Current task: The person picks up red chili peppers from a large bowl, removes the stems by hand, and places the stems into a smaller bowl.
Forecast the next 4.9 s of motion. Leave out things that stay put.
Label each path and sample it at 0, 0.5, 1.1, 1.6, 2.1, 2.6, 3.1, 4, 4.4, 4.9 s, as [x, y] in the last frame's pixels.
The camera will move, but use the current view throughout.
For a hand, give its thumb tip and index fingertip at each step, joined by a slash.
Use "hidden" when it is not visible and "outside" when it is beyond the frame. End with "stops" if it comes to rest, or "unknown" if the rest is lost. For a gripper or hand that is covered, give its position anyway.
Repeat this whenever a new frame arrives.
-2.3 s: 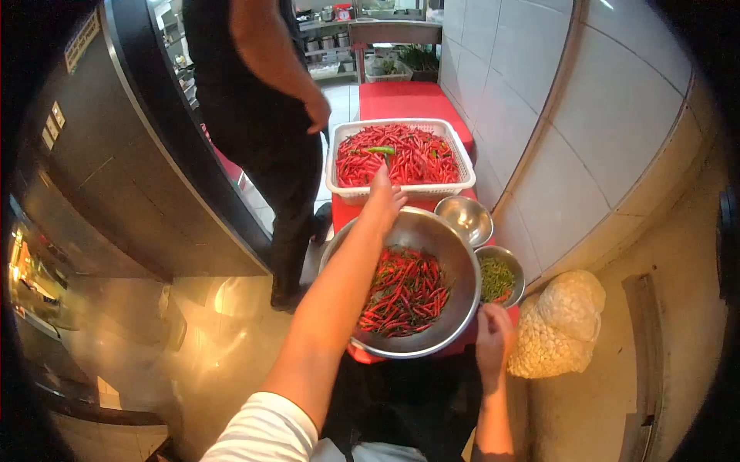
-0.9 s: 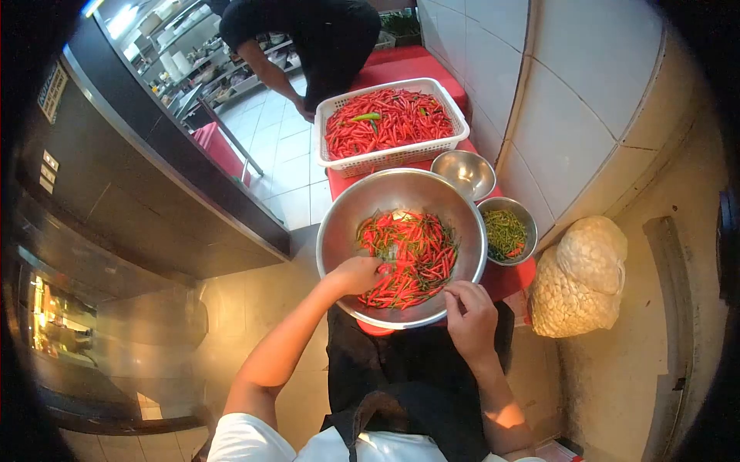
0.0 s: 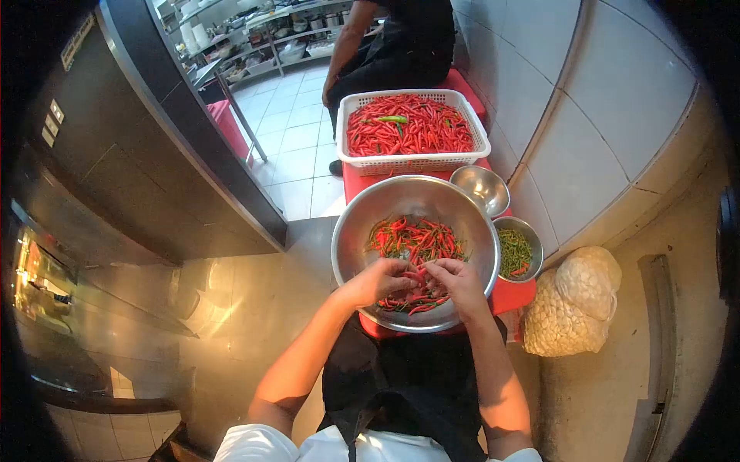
handful of red chili peppers: [415, 276] [413, 275] [397, 265] [413, 287] [406, 293] [417, 280] [416, 278] [416, 278] [423, 282] [421, 282]
left hand: [416, 282]/[421, 280] [411, 280]/[421, 274] [402, 266]/[396, 255] [412, 267]/[423, 271] [403, 267]/[418, 265] [418, 269]/[421, 261] [419, 274]/[424, 264] [417, 271]/[425, 263] [427, 284]/[433, 280] [421, 273]/[425, 278]
right hand: [430, 265]/[426, 269] [425, 268]/[421, 267] [436, 269]/[437, 265] [423, 276]/[425, 269] [418, 286]/[419, 275] [429, 270]/[428, 269] [435, 271]/[432, 273] stops

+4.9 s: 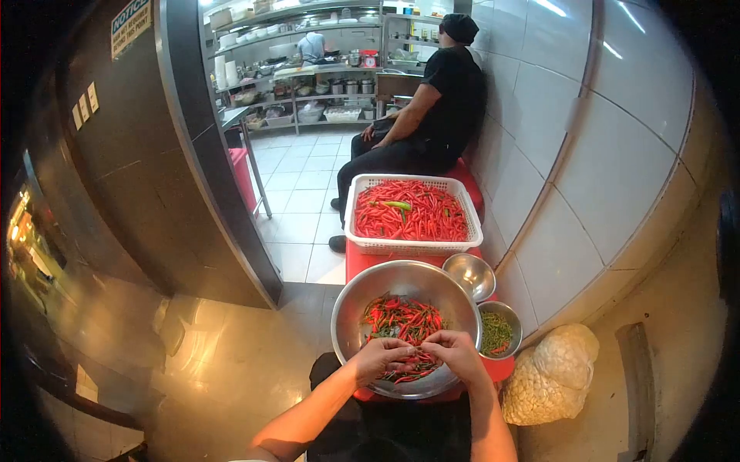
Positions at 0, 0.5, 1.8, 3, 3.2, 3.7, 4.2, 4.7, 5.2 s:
handful of red chili peppers: [410, 355] [405, 359] [397, 348] [395, 313] hidden hidden hidden [411, 327] [403, 339]
left hand: [411, 348]/[414, 351] [410, 352]/[417, 356] [392, 341]/[403, 335] [405, 307]/[400, 308] [400, 341]/[394, 340] [401, 317]/[402, 312] [418, 325]/[413, 316] [413, 312]/[421, 318] [396, 327]/[404, 326]
right hand: [425, 346]/[423, 347] [416, 351]/[416, 350] [485, 355]/[484, 358] [422, 384]/[419, 364] [382, 444]/[382, 431] [478, 384]/[482, 360] [468, 387]/[469, 383] [445, 350]/[445, 344] [421, 355]/[421, 350]

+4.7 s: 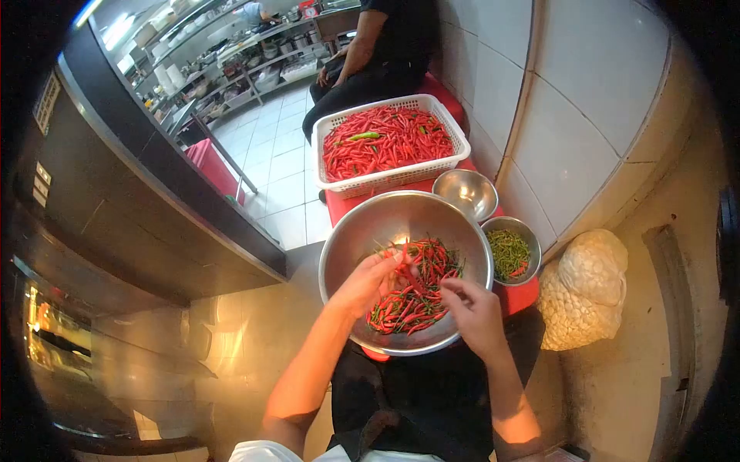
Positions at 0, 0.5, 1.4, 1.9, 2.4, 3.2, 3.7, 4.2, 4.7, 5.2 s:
handful of red chili peppers: [401, 271] [396, 289] [408, 292] [397, 288] [392, 284] [390, 292] [399, 294] [410, 294] [403, 287] [419, 301]
left hand: [399, 254]/[412, 258] [383, 276]/[394, 273] [401, 278]/[412, 272] [389, 275]/[399, 264] [387, 276]/[395, 264] [382, 279]/[394, 268] [398, 284]/[409, 276] [419, 286]/[426, 286] [393, 281]/[405, 277] [417, 299]/[422, 304]
right hand: [446, 292]/[446, 284] [421, 303]/[420, 296] [243, 436]/[231, 411] [337, 414]/[330, 402] [408, 299]/[409, 296] [407, 316]/[416, 314] [417, 297]/[414, 284] [429, 306]/[428, 294] [444, 298]/[440, 292] [435, 300]/[438, 296]

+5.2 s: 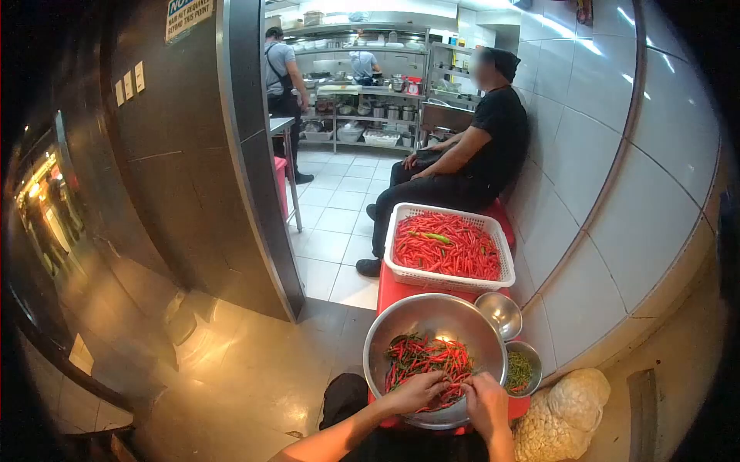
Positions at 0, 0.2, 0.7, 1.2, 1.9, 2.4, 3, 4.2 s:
handful of red chili peppers: [450, 386] [451, 385] [446, 383] [435, 369] [446, 385] [446, 381] [447, 383] [436, 375]
left hand: [447, 384]/[447, 389] [447, 381]/[449, 388] [445, 380]/[448, 380] [440, 374]/[436, 371] [446, 386]/[443, 387] [445, 381]/[447, 383] [447, 380]/[451, 381] [441, 378]/[443, 381]
right hand: [466, 387]/[469, 385] [465, 387]/[467, 386] [458, 391]/[458, 387] [463, 395]/[464, 393] [460, 386]/[461, 385] [460, 383]/[455, 384] [458, 391]/[452, 391] [494, 365]/[499, 356]

